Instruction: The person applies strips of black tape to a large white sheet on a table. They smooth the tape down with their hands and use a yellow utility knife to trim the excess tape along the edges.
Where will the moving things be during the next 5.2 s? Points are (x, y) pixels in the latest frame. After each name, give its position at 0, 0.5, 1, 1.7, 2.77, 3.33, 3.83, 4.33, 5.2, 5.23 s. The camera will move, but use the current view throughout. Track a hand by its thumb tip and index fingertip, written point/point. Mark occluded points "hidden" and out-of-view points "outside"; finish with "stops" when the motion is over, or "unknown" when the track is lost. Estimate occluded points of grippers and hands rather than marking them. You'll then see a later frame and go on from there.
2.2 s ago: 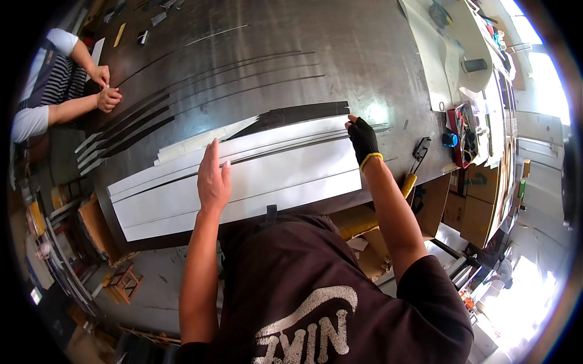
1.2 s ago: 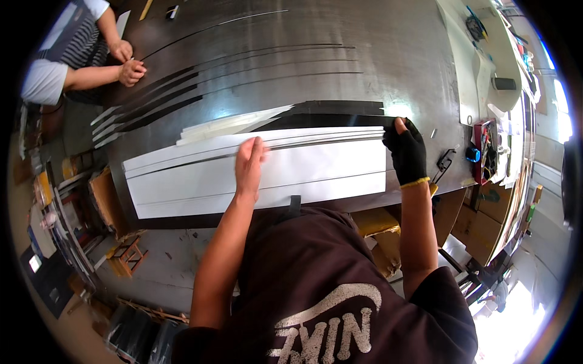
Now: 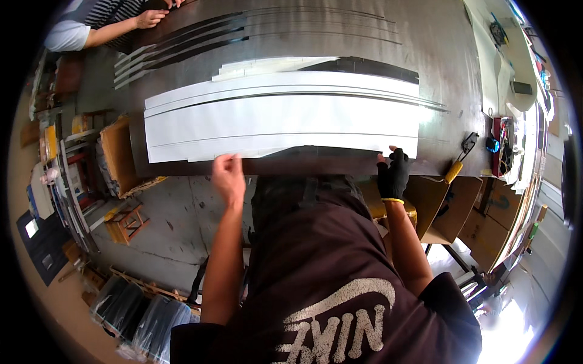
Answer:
black tape strip with white backing: (290, 151) (296, 154) (294, 154) (293, 154) (293, 154) (299, 157) (297, 155) (277, 156) (265, 168) (263, 166)
white backing paper strip: hidden hidden hidden hidden (153, 174) (129, 176) hidden hidden hidden hidden
left hand: (238, 154)/(234, 157) (287, 148)/(281, 153) (287, 147)/(279, 152) (282, 149)/(277, 152) (113, 182)/(115, 179) (96, 182)/(94, 185) (157, 169)/(146, 164) (212, 175)/(200, 157) (227, 168)/(232, 161) (222, 166)/(227, 160)
right hand: (382, 153)/(390, 148) (309, 155)/(316, 157) (308, 155)/(314, 157) (308, 156)/(314, 157) (315, 154)/(324, 157) (330, 153)/(340, 158) (318, 152)/(330, 157) (306, 177)/(302, 154) (304, 166)/(302, 162) (305, 164)/(303, 161)

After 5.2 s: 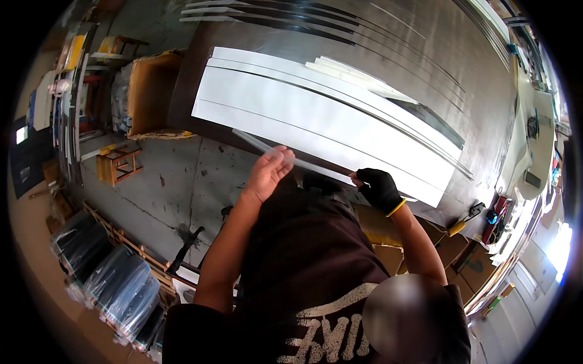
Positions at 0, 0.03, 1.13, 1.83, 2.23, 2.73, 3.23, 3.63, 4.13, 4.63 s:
black tape strip with white backing: (317, 169) (316, 168) (305, 150) (303, 142) (286, 129) (278, 127) stops
left hand: (278, 154)/(283, 149) (273, 151)/(278, 146) (245, 132)/(249, 133) (232, 125)/(235, 122) (214, 116)/(207, 106) (216, 114)/(205, 106) (215, 114)/(205, 106) (215, 114)/(205, 107) (215, 114)/(206, 105) (216, 114)/(209, 102)
right hand: (355, 182)/(353, 178) (356, 181)/(354, 177) (253, 139)/(255, 130) (253, 134)/(260, 132) (232, 111)/(242, 107) stops

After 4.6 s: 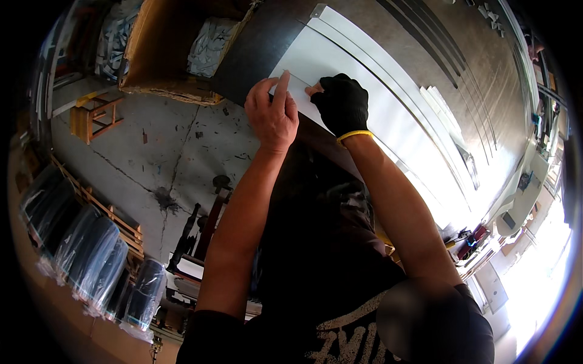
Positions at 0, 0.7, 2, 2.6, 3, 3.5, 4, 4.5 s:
left hand: (288, 93)/(285, 74) (286, 92)/(271, 71) (286, 92)/(276, 72) (286, 91)/(276, 73) (285, 92)/(283, 72) (283, 96)/(291, 74) (281, 96)/(289, 74) (275, 94)/(284, 73)
right hand: (310, 91)/(321, 92) (310, 90)/(320, 92) (310, 90)/(321, 92) (311, 91)/(319, 91) (309, 90)/(320, 91) (308, 91)/(316, 91) (307, 96)/(317, 100) (341, 124)/(353, 125)

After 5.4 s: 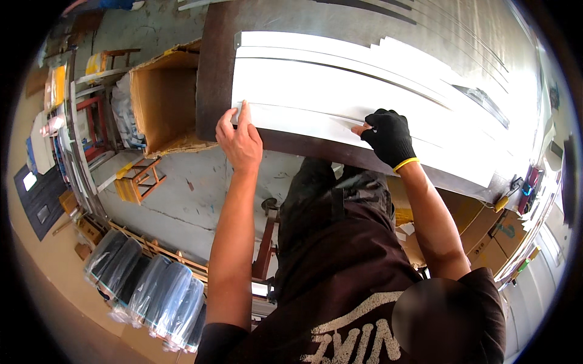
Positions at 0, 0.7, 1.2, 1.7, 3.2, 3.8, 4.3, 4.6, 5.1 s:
black tape strip with white backing: (351, 124) (346, 123) (346, 123) (346, 125) (341, 124) (340, 125) (338, 125) (336, 126) (354, 128)
left hand: (247, 123)/(245, 103) (246, 122)/(246, 102) (244, 123)/(245, 103) (243, 124)/(243, 104) (242, 122)/(242, 104) (239, 117)/(228, 102) (335, 140)/(338, 113) (334, 142)/(334, 113) (332, 137)/(327, 111)
right hand: (355, 129)/(368, 128) (357, 131)/(368, 129) (355, 128)/(366, 125) (354, 127)/(364, 125) (352, 126)/(361, 125) (352, 126)/(363, 127) (350, 125)/(361, 126) (347, 124)/(359, 125) (417, 149)/(424, 148)

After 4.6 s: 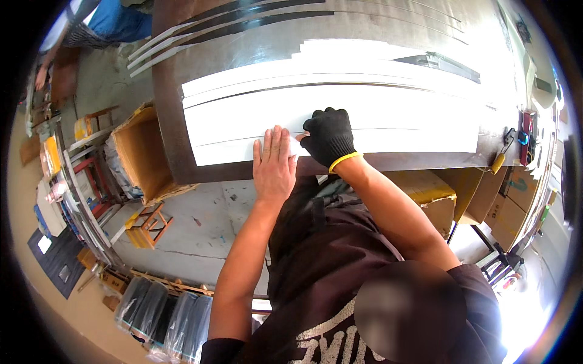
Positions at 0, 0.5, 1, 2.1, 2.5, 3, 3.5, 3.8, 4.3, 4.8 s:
black tape strip with white backing: (295, 139) (309, 135) (321, 135) (323, 138) (330, 140) (331, 138) (330, 140) (333, 139) (330, 132) (330, 132)
left hand: (294, 156)/(285, 130) (291, 153)/(279, 129) (286, 154)/(274, 129) (292, 155)/(276, 129) (349, 158)/(339, 128) (344, 158)/(334, 128) unknown
right hand: (300, 136)/(313, 134) (380, 138)/(389, 134) (407, 133)/(413, 137) (405, 133)/(415, 140) (407, 132)/(414, 140) (407, 133)/(414, 139) (406, 133)/(414, 138) (412, 133)/(419, 140) (338, 165)/(345, 129) (392, 153)/(405, 126)

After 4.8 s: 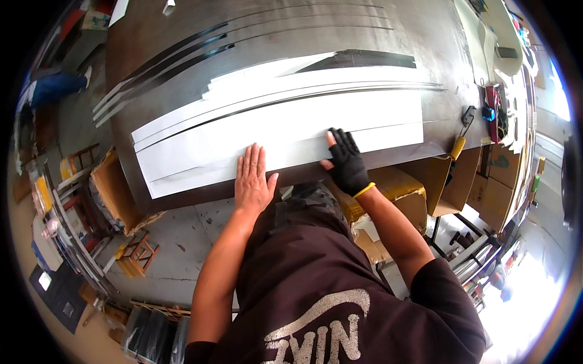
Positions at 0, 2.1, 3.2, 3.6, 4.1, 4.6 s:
white backing paper strip: hidden hidden (220, 162) (214, 168) (119, 235) hidden
left hand: (275, 174)/(261, 147) (286, 172)/(272, 145) (266, 152)/(258, 130) (201, 171)/(183, 157) (111, 238)/(102, 241) (179, 176)/(165, 162)
right hand: (323, 162)/(330, 132) (239, 183)/(241, 147) (340, 166)/(350, 141) (334, 165)/(342, 144) (321, 171)/(325, 156) (343, 143)/(352, 133)

